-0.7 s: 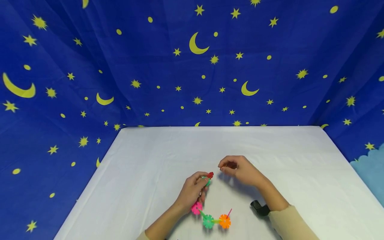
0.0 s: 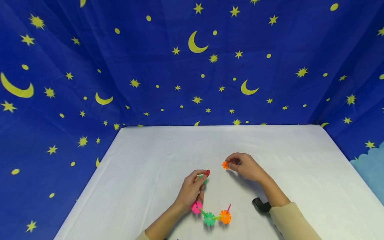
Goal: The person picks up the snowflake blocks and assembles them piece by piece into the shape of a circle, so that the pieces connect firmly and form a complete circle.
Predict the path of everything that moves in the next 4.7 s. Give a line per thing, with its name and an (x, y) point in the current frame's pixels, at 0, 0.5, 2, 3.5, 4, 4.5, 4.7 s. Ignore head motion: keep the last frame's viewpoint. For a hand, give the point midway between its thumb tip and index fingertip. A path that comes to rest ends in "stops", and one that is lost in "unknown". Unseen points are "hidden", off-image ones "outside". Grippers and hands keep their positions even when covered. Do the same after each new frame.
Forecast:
red snowflake block: (207, 173) (207, 173) (210, 177) (211, 179) (210, 180) (208, 180) (206, 180)
right hand: (225, 165) (226, 165) (211, 178) (213, 179) (211, 181) (208, 182) (206, 182)

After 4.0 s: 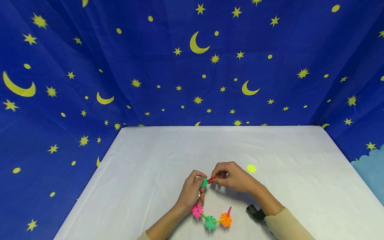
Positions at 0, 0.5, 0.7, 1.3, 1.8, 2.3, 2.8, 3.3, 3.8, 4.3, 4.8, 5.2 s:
orange snowflake block: hidden hidden (228, 164) (227, 165) (226, 166) (228, 168) (229, 171) (231, 169) (229, 167) (224, 170) (220, 175) (218, 176)
right hand: (212, 181) (209, 183) (207, 183) (214, 177) (225, 164) (227, 168) (229, 170) (230, 170) (228, 166) (223, 168) (219, 173) (216, 174)

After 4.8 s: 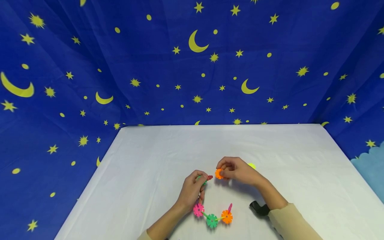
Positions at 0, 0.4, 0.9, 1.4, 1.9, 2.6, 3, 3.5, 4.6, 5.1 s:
orange snowflake block: (220, 174) (217, 175) (215, 177) (214, 178) (212, 178) (210, 176) stops
white snowflake block: hidden hidden hidden hidden hidden hidden hidden hidden (240, 174) (233, 169)
right hand: (218, 172) (216, 173) (214, 175) (212, 177) (211, 176) (219, 168) (227, 162) (235, 167) (240, 173) (233, 169)

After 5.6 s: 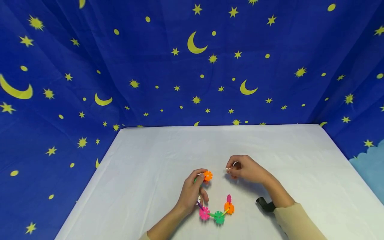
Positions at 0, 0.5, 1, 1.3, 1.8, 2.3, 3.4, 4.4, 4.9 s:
white snowflake block: (227, 170) (220, 173) (217, 175) (217, 175) (217, 176) (214, 176) (216, 173) (215, 168) (213, 168)
right hand: (226, 172) (219, 175) (215, 178) (216, 178) (214, 179) (213, 179) (216, 176) (246, 168) (249, 168)

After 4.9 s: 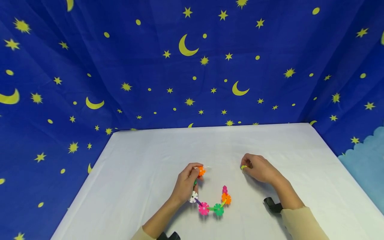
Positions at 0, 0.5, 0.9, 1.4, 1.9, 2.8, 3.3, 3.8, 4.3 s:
multicolored snowflake block chain: (208, 209) (208, 211) (208, 214) (207, 216) (207, 216) (206, 217) (209, 213) (210, 213) (213, 213)
orange snowflake block: (201, 171) (198, 170) (199, 172) (200, 173) (199, 174) (199, 175) (198, 177) stops
yellow snowflake block: (244, 167) (232, 169) (224, 170) (220, 171) (216, 174) (217, 175) (214, 177) (214, 176) (211, 174)
left hand: (199, 168) (199, 169) (200, 171) (203, 172) (203, 173) (207, 175) stops
right hand: (242, 168) (232, 167) (225, 168) (218, 169) (214, 171) stops

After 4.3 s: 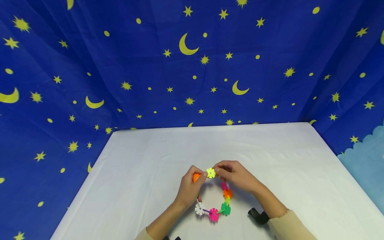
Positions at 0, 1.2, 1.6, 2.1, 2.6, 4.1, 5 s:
right hand: (213, 172) (220, 183) (218, 182) stops

